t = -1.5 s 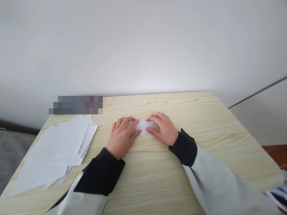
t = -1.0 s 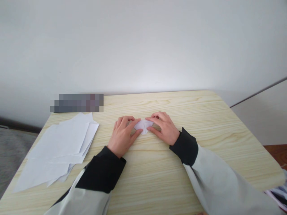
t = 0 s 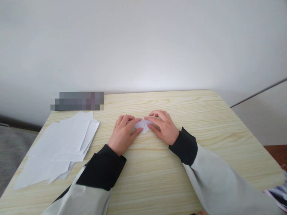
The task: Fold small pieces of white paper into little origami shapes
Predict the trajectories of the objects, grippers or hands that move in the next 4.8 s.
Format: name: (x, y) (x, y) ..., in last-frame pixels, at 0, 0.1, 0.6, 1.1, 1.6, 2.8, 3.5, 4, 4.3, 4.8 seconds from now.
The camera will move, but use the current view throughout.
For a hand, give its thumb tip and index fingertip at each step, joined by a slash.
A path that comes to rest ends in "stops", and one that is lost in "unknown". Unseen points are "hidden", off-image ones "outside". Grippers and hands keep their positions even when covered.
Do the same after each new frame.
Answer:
small folded white paper: (144, 125) (144, 124) (143, 125) (143, 124) (144, 125) (143, 125) (142, 125) (143, 127) (144, 128) (144, 133)
left hand: (141, 127)/(141, 119) (141, 127)/(142, 119) (141, 127)/(141, 121) (141, 127)/(140, 120) (141, 128)/(141, 124) (135, 126)/(133, 125) (135, 123)/(137, 123) (141, 128)/(140, 122) (140, 126)/(140, 125) (142, 130)/(142, 129)
right hand: (149, 125)/(145, 119) (149, 125)/(144, 119) (149, 125)/(145, 123) (148, 125)/(144, 120) (151, 127)/(147, 124) (153, 125)/(151, 123) (148, 122)/(148, 124) (151, 122)/(148, 123) (150, 128)/(147, 124) (148, 131)/(146, 130)

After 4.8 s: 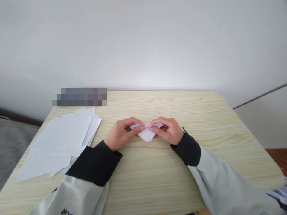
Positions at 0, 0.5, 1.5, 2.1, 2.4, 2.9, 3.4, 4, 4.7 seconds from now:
small folded white paper: (147, 131) (147, 126) (144, 121) stops
left hand: (145, 129)/(144, 128) (143, 126)/(141, 116) (138, 121)/(139, 120) (137, 125)/(139, 125) (137, 124)/(138, 123) (135, 122)/(137, 120) (135, 122)/(137, 120) (133, 122)/(140, 120) (137, 128)/(143, 125)
right hand: (151, 130)/(149, 129) (153, 126)/(151, 119) (155, 122)/(149, 122) (153, 125)/(150, 124) (153, 124)/(152, 125) (152, 122)/(148, 120) (154, 123)/(143, 122) (157, 125)/(147, 126) (151, 126)/(145, 125)

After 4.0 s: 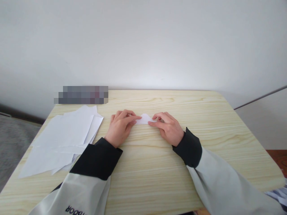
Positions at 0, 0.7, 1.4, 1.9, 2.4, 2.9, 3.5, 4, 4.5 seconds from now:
small folded white paper: (145, 119) (145, 117) (144, 119) (144, 120) (147, 121) (147, 122) (147, 130) (148, 130) (147, 127)
left hand: (135, 121)/(141, 119) (138, 127)/(144, 124) (141, 122)/(142, 120) (142, 124)/(141, 123) (144, 125)/(145, 122) (143, 123)/(145, 122) (146, 128)/(146, 129) (147, 126)/(143, 130) (142, 122)/(140, 129)
right hand: (158, 124)/(148, 125) (152, 125)/(147, 124) (149, 125)/(146, 121) (149, 124)/(146, 121) (152, 121)/(152, 123) (153, 121)/(151, 121) (150, 128)/(148, 131) (151, 126)/(150, 131) (151, 123)/(150, 128)

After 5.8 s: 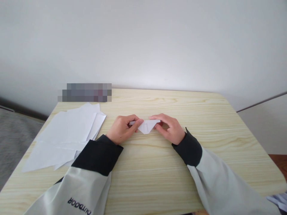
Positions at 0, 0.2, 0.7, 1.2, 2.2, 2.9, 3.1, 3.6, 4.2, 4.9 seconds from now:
small folded white paper: (146, 125) (145, 126) (145, 121) (144, 123) (146, 120) (143, 121) (142, 121) (141, 123) (140, 126) (146, 119)
left hand: (143, 121)/(139, 127) (142, 120)/(141, 123) (145, 125)/(142, 125) (145, 125)/(145, 125) (142, 121)/(143, 121) (143, 123)/(147, 121) (144, 123)/(147, 122) (144, 124)/(147, 123) (145, 125)/(147, 125) (138, 120)/(148, 119)
right hand: (157, 125)/(149, 119) (155, 125)/(148, 122) (154, 124)/(150, 123) (152, 126)/(149, 127) (155, 122)/(153, 121) (155, 122)/(153, 119) (155, 124)/(150, 122) (152, 124)/(149, 122) (150, 126)/(150, 124) (154, 122)/(152, 122)

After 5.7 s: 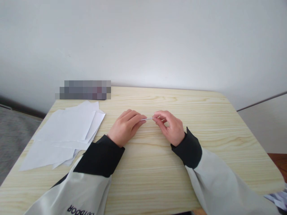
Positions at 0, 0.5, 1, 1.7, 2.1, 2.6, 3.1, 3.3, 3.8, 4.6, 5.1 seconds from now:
small folded white paper: (145, 119) (142, 123) (137, 130) (139, 127) (139, 127) (140, 127) (148, 121) (148, 118) (151, 120) stops
left hand: (145, 122)/(147, 119) (149, 125)/(150, 122) (149, 125)/(148, 130) (149, 127)/(149, 130) (150, 128)/(149, 130) (150, 128)/(149, 128) (145, 123)/(147, 121) (147, 122)/(147, 119) (145, 119)/(140, 118) (144, 119)/(142, 117) (143, 119)/(142, 119)
right hand: (155, 120)/(154, 116) (154, 122)/(152, 121) (154, 128)/(149, 128) (152, 128)/(152, 131) (154, 129)/(153, 133) (155, 129)/(153, 132) (155, 122)/(156, 108) (154, 123)/(153, 115) (154, 124)/(152, 123) (156, 123)/(152, 124) (156, 122)/(152, 123)

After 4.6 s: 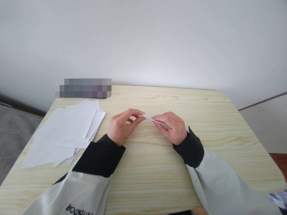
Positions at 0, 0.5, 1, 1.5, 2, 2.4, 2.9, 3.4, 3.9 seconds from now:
small folded white paper: (152, 119) (151, 119) (151, 119) (150, 119) (150, 117) (150, 111) (149, 107) stops
left hand: (145, 118)/(143, 116) (144, 118)/(142, 118) (143, 117)/(143, 115) (144, 119)/(144, 117) (141, 117)/(141, 117) (140, 114)/(138, 115) (140, 111)/(136, 110) (142, 111)/(138, 111) (142, 113)/(139, 111)
right hand: (156, 122)/(152, 123) (157, 121)/(153, 122) (156, 121)/(153, 121) (156, 122)/(153, 122) (153, 119)/(152, 116) (152, 114)/(152, 111) (152, 111)/(152, 106) (152, 111)/(151, 108) (154, 110)/(154, 105)

